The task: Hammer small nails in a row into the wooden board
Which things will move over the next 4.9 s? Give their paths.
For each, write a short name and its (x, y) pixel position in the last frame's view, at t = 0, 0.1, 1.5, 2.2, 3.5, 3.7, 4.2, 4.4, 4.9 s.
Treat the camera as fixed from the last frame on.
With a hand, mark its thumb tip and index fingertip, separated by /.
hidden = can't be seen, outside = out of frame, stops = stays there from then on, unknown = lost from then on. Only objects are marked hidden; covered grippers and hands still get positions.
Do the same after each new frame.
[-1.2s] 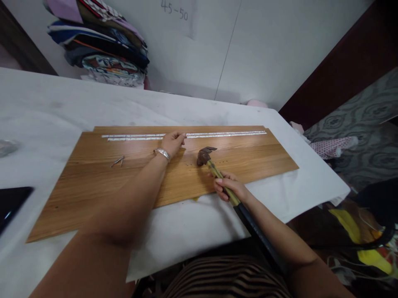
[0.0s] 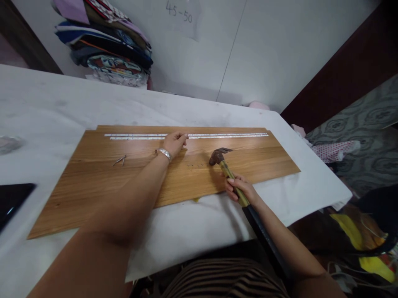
claw hammer with yellow and black handle: (243, 198) (242, 198) (241, 182) (243, 180) (247, 183) (247, 184) stops
left hand: (188, 134)/(186, 140) (187, 134)/(186, 140) (185, 134)/(185, 140) (184, 136)/(183, 142) (181, 146)/(174, 144) stops
right hand: (228, 180)/(221, 177) (228, 180)/(221, 177) (228, 167)/(219, 165) (228, 169)/(221, 170) (230, 170)/(226, 172) (230, 172)/(227, 174) (230, 172)/(225, 173) (228, 174)/(221, 175) (229, 170)/(220, 172)

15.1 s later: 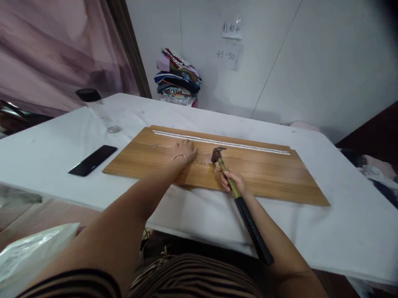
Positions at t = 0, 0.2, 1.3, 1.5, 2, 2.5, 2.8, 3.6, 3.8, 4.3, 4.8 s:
left hand: (196, 148)/(193, 145) (196, 147)/(193, 145) (196, 147)/(193, 144) (196, 147)/(193, 144) (196, 147)/(193, 146) (193, 146)/(194, 147) (193, 146)/(194, 146) (190, 149)/(193, 150) (170, 149)/(171, 149) (151, 149)/(153, 151) unknown

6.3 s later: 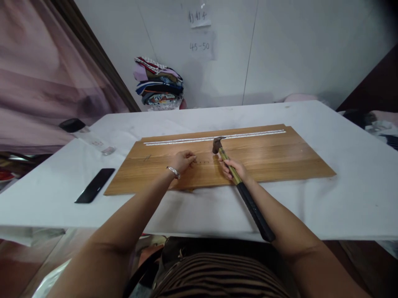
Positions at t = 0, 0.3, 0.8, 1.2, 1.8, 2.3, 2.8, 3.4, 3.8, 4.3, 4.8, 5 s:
claw hammer with yellow and black handle: (236, 179) (238, 178) (237, 178) (238, 178) (240, 180) (238, 186) (239, 188) (238, 186) (237, 187) stops
small metal nail: (195, 157) (211, 158) (214, 157) (215, 158) (213, 160) hidden hidden hidden hidden hidden hidden hidden
left hand: (196, 157)/(196, 159) (210, 157)/(210, 159) (212, 157)/(213, 160) (215, 159)/(214, 161) (190, 153)/(190, 151) stops
right hand: (223, 161)/(219, 160) (224, 159)/(220, 159) (224, 160)/(220, 160) (224, 160)/(220, 160) (224, 163)/(220, 163) (222, 166)/(220, 167) (222, 167)/(221, 167) stops

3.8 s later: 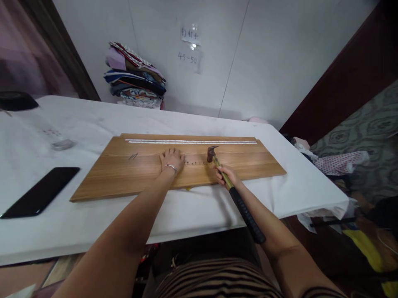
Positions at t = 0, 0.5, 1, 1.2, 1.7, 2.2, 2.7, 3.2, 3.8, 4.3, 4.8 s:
claw hammer with yellow and black handle: (229, 184) (228, 183) (229, 185) (228, 185) (223, 185) (201, 188) (183, 182) (186, 186) stops
left hand: (183, 155)/(181, 153) (183, 155)/(180, 153) (182, 155)/(180, 153) (182, 155)/(180, 153) (186, 154)/(187, 158) (206, 157)/(205, 159) (203, 150)/(197, 153) (204, 155)/(203, 160) (209, 155)/(206, 164) stops
right hand: (217, 167)/(214, 168) (217, 168)/(213, 168) (216, 167)/(214, 169) (216, 168)/(213, 169) (212, 165)/(212, 169) (198, 166)/(194, 162) (228, 166)/(225, 162) (250, 161)/(250, 159) stops

